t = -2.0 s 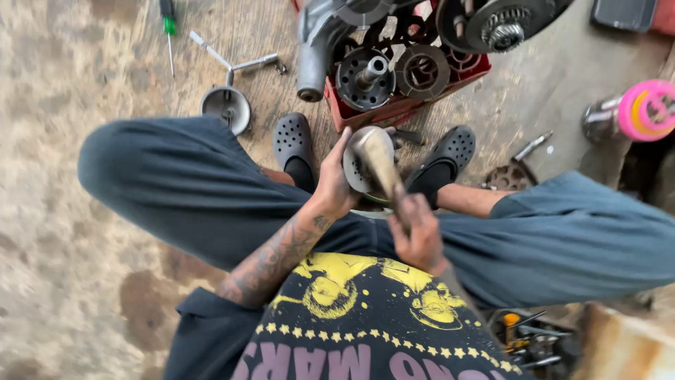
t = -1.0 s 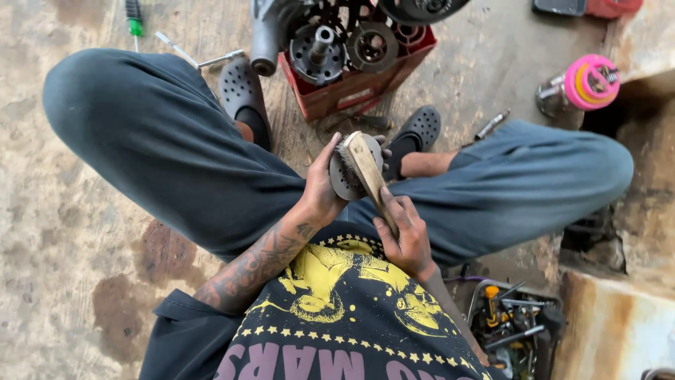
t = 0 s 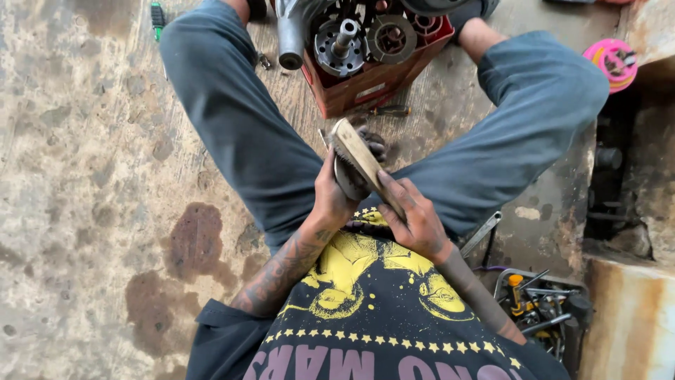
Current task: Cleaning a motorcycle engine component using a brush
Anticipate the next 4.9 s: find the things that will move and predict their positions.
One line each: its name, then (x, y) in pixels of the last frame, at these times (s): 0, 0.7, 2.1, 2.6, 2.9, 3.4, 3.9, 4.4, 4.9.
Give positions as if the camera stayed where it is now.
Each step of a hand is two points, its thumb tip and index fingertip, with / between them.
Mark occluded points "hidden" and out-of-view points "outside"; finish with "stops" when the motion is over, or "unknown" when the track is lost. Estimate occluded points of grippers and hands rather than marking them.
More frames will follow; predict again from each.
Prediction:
wooden-handled wire brush: (368, 167) (384, 126) (395, 124) (407, 118) (408, 124) (394, 130) (390, 134) (399, 125) (396, 121)
round toothed metal clutch plate: (353, 172) (364, 157) (363, 124) (367, 140) (368, 136) (368, 136) (371, 135) (364, 132) (359, 141)
left hand: (328, 142)/(367, 137) (331, 140)/(348, 144) (345, 100)/(371, 105) (353, 117)/(380, 121) (352, 115)/(378, 117) (348, 115)/(372, 122) (353, 112)/(372, 122) (350, 104)/(374, 110) (345, 111)/(373, 118)
right hand: (380, 205)/(378, 174) (391, 166)/(393, 134) (416, 126)/(409, 122) (401, 109)/(410, 114) (407, 108)/(415, 116) (386, 117)/(398, 124) (379, 119)/(392, 131) (397, 110)/(407, 119) (397, 106)/(404, 114)

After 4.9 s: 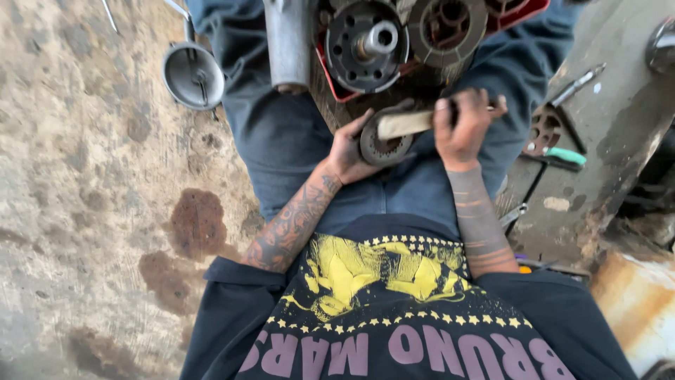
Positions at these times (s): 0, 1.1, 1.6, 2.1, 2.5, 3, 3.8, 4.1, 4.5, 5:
wooden-handled wire brush: (435, 118) (421, 149) (408, 173) (413, 157) (386, 192) (474, 184) (456, 223) (511, 198) outside hidden
round toothed metal clutch plate: (387, 138) (385, 155) (385, 160) (343, 176) (346, 185) (394, 213) (399, 224) (453, 189) (547, 131) outside
left hand: (372, 101)/(406, 110) (367, 121)/(402, 125) (366, 120)/(407, 123) (308, 136)/(361, 134) (326, 143)/(384, 143) (367, 171)/(427, 163) (365, 194)/(426, 172) (434, 174)/(482, 164) (582, 29)/(633, 77) outside
right hand: (439, 101)/(445, 108) (416, 131)/(427, 138) (394, 160)/(413, 157) (398, 141)/(415, 135) (374, 173)/(388, 176) (457, 181)/(482, 163) (428, 230)/(447, 207) (500, 202)/(522, 180) outside unknown

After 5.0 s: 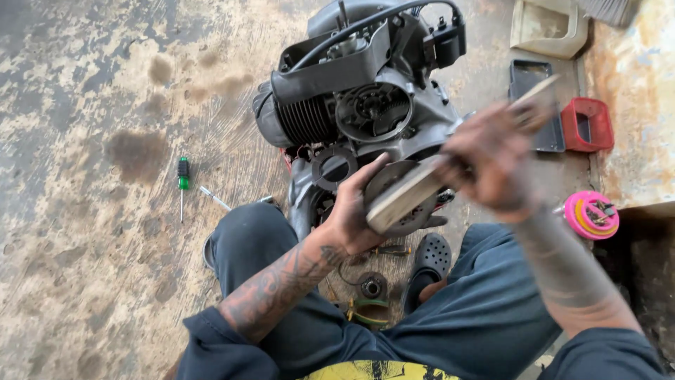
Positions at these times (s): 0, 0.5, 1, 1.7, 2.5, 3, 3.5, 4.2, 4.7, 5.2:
wooden-handled wire brush: (454, 161) (432, 155) (428, 156) (424, 171) (416, 181) (435, 169) (441, 167) (462, 163) (427, 200) (424, 203)
round toothed metal clutch plate: (401, 197) (388, 184) (388, 195) (391, 196) (391, 201) (395, 211) (394, 215) (399, 222) (393, 217) (396, 216)
left hand: (380, 157)/(421, 170) (356, 152)/(395, 154) (360, 170)/(396, 172) (383, 202)/(398, 181) (362, 166)/(399, 175) (369, 184)/(395, 189) (370, 181)/(400, 194) (377, 188)/(402, 195) (365, 184)/(395, 203) (371, 187)/(393, 201)
right hand: (435, 156)/(446, 150) (415, 141)/(419, 142) (410, 136)/(420, 136) (411, 153)/(446, 150) (429, 135)/(439, 152) (450, 125)/(459, 144) (452, 127)/(470, 143) (473, 120)/(487, 136) (432, 161)/(452, 174) (425, 165)/(443, 178)

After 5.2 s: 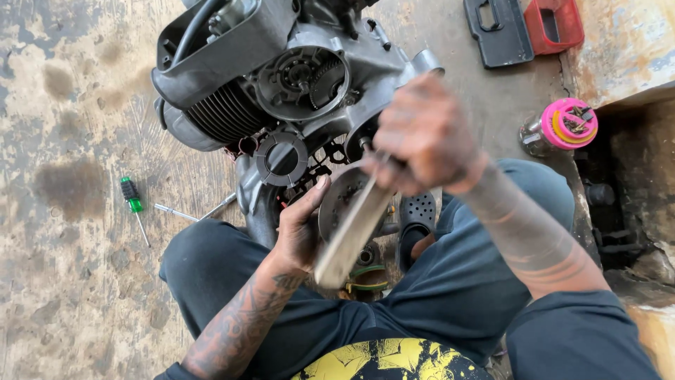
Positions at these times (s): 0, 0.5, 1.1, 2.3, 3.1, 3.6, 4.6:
wooden-handled wire brush: (374, 195) (401, 147) (380, 175) (372, 163) (369, 171) (374, 154) (373, 171)
round toothed metal clutch plate: (354, 206) (350, 206) (328, 217) (322, 233) (312, 198) (295, 198) (327, 240)
left hand: (318, 182)/(348, 189) (311, 180)/(352, 176) (299, 169)/(352, 153) (269, 170)/(336, 162) (270, 165)/(336, 154) (248, 172)/(321, 136) (293, 176)/(358, 155)
right hand: (363, 153)/(391, 157) (404, 97)/(422, 114) (372, 133)/(397, 139) (366, 119)/(383, 124) (364, 126)/(382, 138) (371, 114)/(387, 125) (369, 131)/(379, 124)

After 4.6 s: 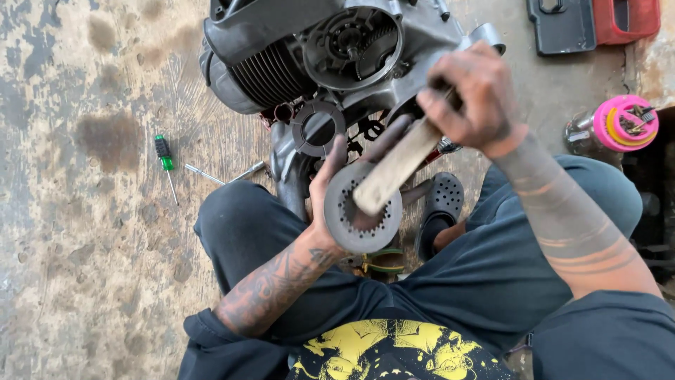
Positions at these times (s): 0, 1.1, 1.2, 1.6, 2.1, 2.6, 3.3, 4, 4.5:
wooden-handled wire brush: (420, 141) (408, 161) (404, 169) (401, 171) (405, 153) (412, 137) (435, 113) (439, 112) (417, 169)
round toothed metal clutch plate: (363, 207) (356, 181) (356, 177) (353, 177) (358, 179) (367, 153) (374, 155) (387, 172) (376, 186)
left hand: (339, 136)/(405, 124) (340, 152)/(348, 160) (366, 183)/(355, 152) (331, 131)/(344, 141) (343, 145)/(354, 137) (325, 123)/(365, 132) (332, 132)/(379, 128) (342, 141)/(388, 138) (341, 151)/(367, 159)
right hand: (424, 97)/(433, 92) (406, 117)/(421, 120) (398, 133)/(418, 128) (396, 134)/(412, 130) (406, 111)/(420, 113) (414, 92)/(429, 100) (454, 67)/(461, 81) (460, 62)/(463, 76) (416, 126)/(429, 125)

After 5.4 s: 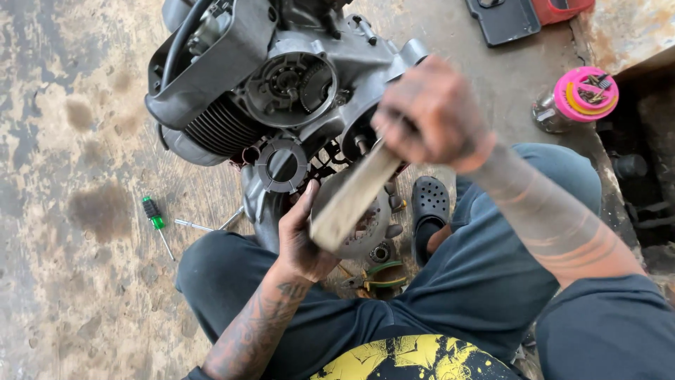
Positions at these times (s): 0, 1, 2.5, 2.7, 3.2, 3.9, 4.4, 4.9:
wooden-handled wire brush: (376, 169) (369, 192) (372, 182) (377, 168) (370, 188) (372, 201) (396, 149) (375, 201)
round toothed metal clutch plate: (351, 214) (341, 208) (325, 197) (317, 197) (314, 199) (315, 203) (315, 204) (330, 207)
left hand: (310, 186)/(341, 186) (302, 181)/(342, 185) (275, 177)/(326, 164) (268, 177)/(311, 166) (258, 164)/(312, 163) (264, 182)/(324, 161) (266, 180)/(328, 160) (282, 183)/(333, 174)
right hand: (381, 115)/(390, 122) (360, 154)/(373, 148) (364, 146)/(385, 147) (376, 121)/(393, 130) (359, 151)/(375, 150) (358, 167)/(375, 162) (391, 106)/(404, 109) (369, 157)/(381, 162)

